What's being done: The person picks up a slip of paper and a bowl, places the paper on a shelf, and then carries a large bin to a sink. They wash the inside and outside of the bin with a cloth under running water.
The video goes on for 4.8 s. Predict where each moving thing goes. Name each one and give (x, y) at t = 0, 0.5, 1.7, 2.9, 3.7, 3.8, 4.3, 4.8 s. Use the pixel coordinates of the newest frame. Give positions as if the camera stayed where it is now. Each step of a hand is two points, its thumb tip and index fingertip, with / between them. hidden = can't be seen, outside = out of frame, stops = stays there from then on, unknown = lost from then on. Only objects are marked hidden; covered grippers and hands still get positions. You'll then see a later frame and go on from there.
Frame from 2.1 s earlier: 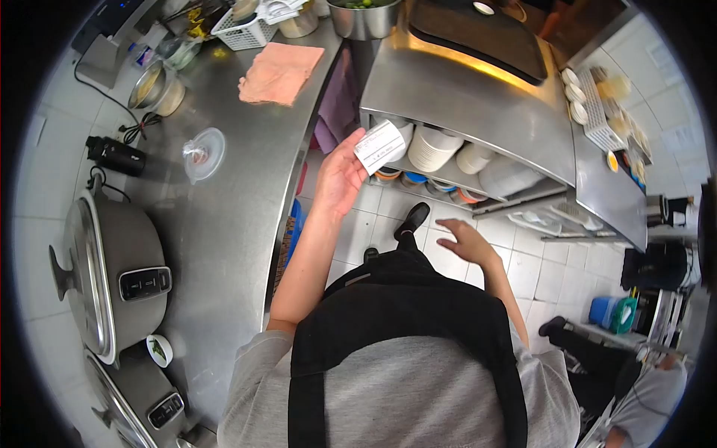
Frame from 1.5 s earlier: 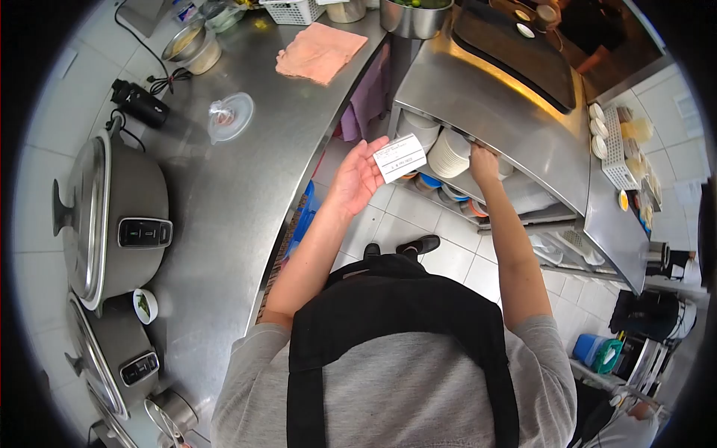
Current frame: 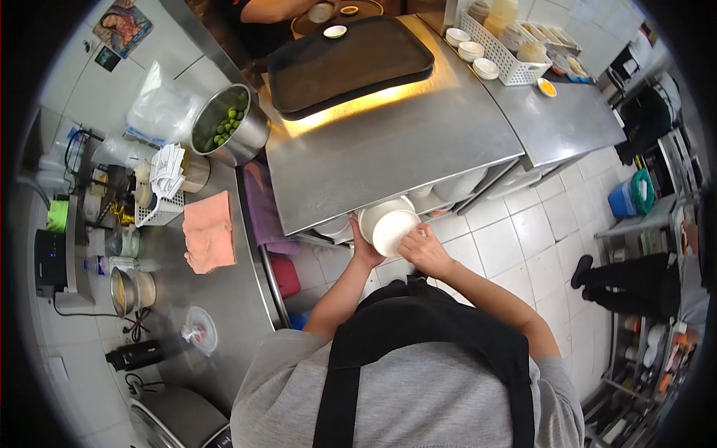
white printed paper slip: hidden hidden (359, 223) (388, 219) hidden hidden hidden hidden
white paper bowl: (391, 227) (398, 235) (400, 227) (477, 249) (483, 405) (487, 416) outside outside
left hand: (349, 218)/(387, 211) (363, 231)/(385, 231) (345, 210)/(358, 208) (351, 202)/(383, 201) (466, 312)/(463, 304) (491, 325)/(491, 320) outside outside
right hand: (407, 253)/(408, 253) (414, 265)/(412, 264) (412, 258)/(409, 256) (475, 283)/(480, 281) (481, 413)/(484, 410) (486, 423)/(488, 422) outside outside

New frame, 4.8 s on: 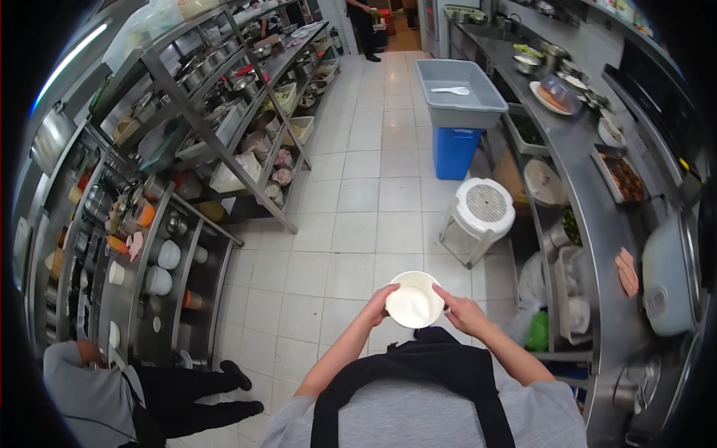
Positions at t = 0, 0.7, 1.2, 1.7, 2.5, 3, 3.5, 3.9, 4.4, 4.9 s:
white printed paper slip: hidden (324, 130) (302, 73) (295, 60) (264, 41) (223, 13) (223, 10) hidden hidden hidden
white paper bowl: (414, 300) (374, 159) (361, 91) (341, 72) (274, 58) (274, 58) (274, 58) (274, 58) hidden hidden
left hand: (396, 284)/(403, 289) (322, 135)/(319, 132) (298, 78)/(293, 76) (289, 64)/(288, 64) (263, 45)/(259, 46) (259, 51)/(255, 51) (266, 48)/(264, 48) (296, 40)/(297, 40) (342, 85)/(342, 87) (378, 65)/(379, 67)
right hand: (446, 314)/(440, 292) (382, 144)/(384, 140) (361, 84)/(366, 84) (341, 62)/(344, 62) (265, 42)/(259, 40) (224, 13)/(222, 12) (230, 10)/(228, 6) (308, 44)/(308, 43) (395, 90)/(401, 93) (410, 69)/(412, 80)

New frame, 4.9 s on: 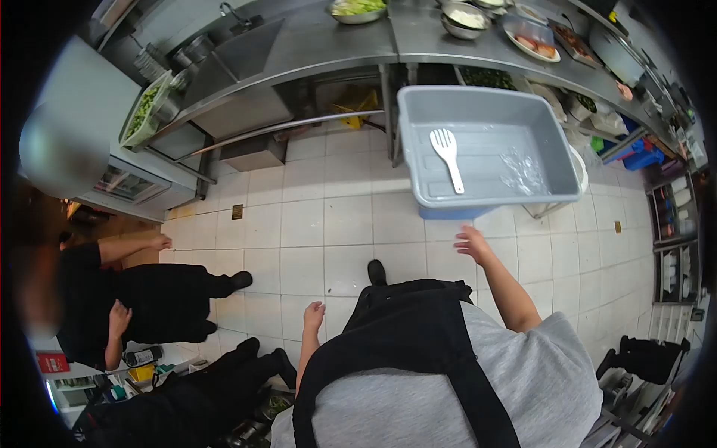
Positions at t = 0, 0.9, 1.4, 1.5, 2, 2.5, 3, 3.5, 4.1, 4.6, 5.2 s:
large gray plastic bin: (490, 148) (473, 156) (473, 159) (473, 157) (382, 104) (261, 82) (248, 60) (245, 54) (241, 56) (262, 50) (271, 46)
clear plastic bag: (520, 171) (520, 171) (520, 171) (520, 171) (520, 171) (520, 171) (520, 171) (520, 171) (304, 66) (252, 52) (394, 36)
left hand: (324, 304)/(321, 302) (317, 266)/(318, 265) (375, 139)/(380, 146) (377, 130)/(386, 137) (264, 107)/(267, 119) (185, 160)/(187, 161) (201, 96)/(202, 90) (189, 79)/(188, 83) (183, 81)/(184, 85) (187, 63)/(195, 64) (186, 51)/(188, 52)
right hand: (462, 225)/(461, 227) (481, 196)/(471, 207) (506, 209)/(505, 213) (509, 203)/(505, 205) (468, 173)/(465, 171) (317, 57)/(322, 63) (304, 66)/(312, 67) (338, 11)/(341, 3) (250, 55)/(263, 52) (248, 42)/(249, 42) (326, 13)/(334, 7)

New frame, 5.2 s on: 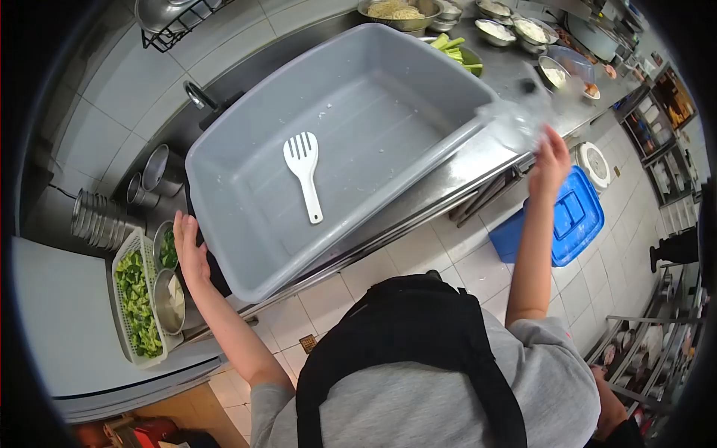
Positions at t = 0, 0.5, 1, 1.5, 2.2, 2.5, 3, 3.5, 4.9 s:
large gray plastic bin: (336, 155) (327, 153) (338, 153) (326, 151) (316, 162) (304, 184) (294, 188) (295, 187) (199, 211)
white slotted rice paddle: (305, 171) (305, 171) (305, 171) (305, 171) (265, 163) (432, 30) (494, 100) (560, 68) (554, 81)
clear plastic bag: (515, 121) (499, 230) (522, 78) (519, 101) stops
left hand: (186, 219)/(183, 213) (179, 228)/(191, 218) (195, 248)/(209, 239) (210, 244)/(214, 233) (222, 259)/(208, 239) (184, 289)/(179, 269) (179, 291)/(173, 275) (173, 285)/(168, 270) (107, 283)/(110, 271)
right hand: (540, 138)/(545, 126) (521, 241)/(519, 235) (515, 90)/(530, 79) (426, 60)/(422, 45) (309, 166)/(300, 169) (463, 105)/(444, 74) (495, 140)/(505, 122) (554, 91)/(564, 87) (353, 118)/(342, 98)

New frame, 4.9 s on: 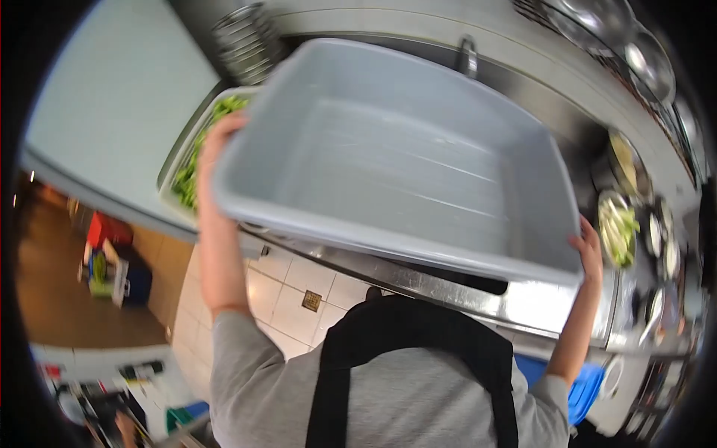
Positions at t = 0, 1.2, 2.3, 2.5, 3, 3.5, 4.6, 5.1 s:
large gray plastic bin: (403, 162) (419, 172) (411, 170) stops
blue-green sponge cloth: hidden (362, 63) (362, 63) (362, 63) (362, 63) (362, 63) (356, 69) (359, 49)
left hand: (235, 124)/(248, 111) (367, 141)/(373, 118) (440, 176)/(442, 174) (459, 159)/(458, 138) (461, 103)/(466, 100) (465, 103)/(459, 106) (364, 80)/(367, 71) (361, 54)/(356, 50)
right hand: (574, 241)/(575, 213) (458, 222)/(466, 214) (551, 240)/(535, 227) (489, 159)/(481, 160) (467, 84)/(466, 87) (447, 106)/(441, 107) (416, 136)/(414, 138) (439, 139)/(435, 140)

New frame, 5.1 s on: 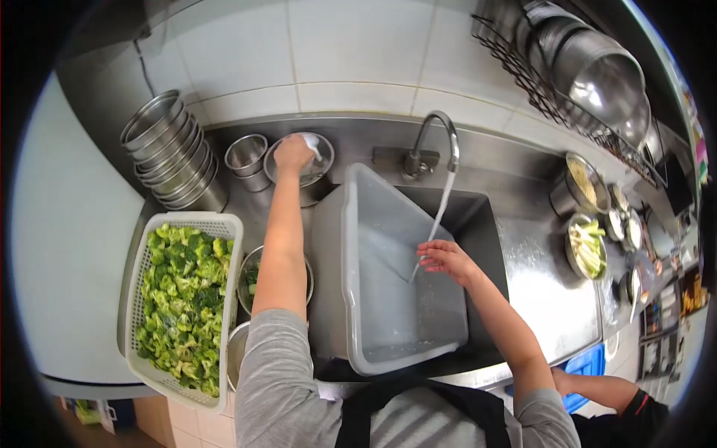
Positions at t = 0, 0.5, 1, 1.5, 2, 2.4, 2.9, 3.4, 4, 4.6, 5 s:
large gray plastic bin: (392, 274) (392, 274) (392, 274) (392, 274) (392, 274) (384, 271) (386, 274) (385, 276) (385, 282) (384, 283) (378, 276)
blue-green sponge cloth: (308, 147) (417, 158) (451, 206) (426, 213) (389, 263) (352, 325) (346, 344) (351, 348) (418, 341) (364, 179) (429, 244)
left hand: (309, 151)/(301, 146) (410, 171)/(398, 153) (456, 194)/(437, 193) (426, 205)/(413, 194) (363, 256)/(342, 239) (346, 261)/(335, 253) (342, 258)/(335, 250) (351, 262)/(337, 256) (347, 262)/(334, 255) (360, 280)/(337, 257) (365, 280)/(340, 252)
right hand: (428, 250)/(421, 249) (429, 203)/(426, 201) (476, 200)/(465, 201) (426, 174)/(429, 168) (399, 236)/(372, 247) (334, 267)/(317, 276) (332, 328)/(320, 332) (353, 355)/(341, 343) (403, 346)/(403, 340) (347, 193)/(358, 168) (435, 240)/(434, 247)

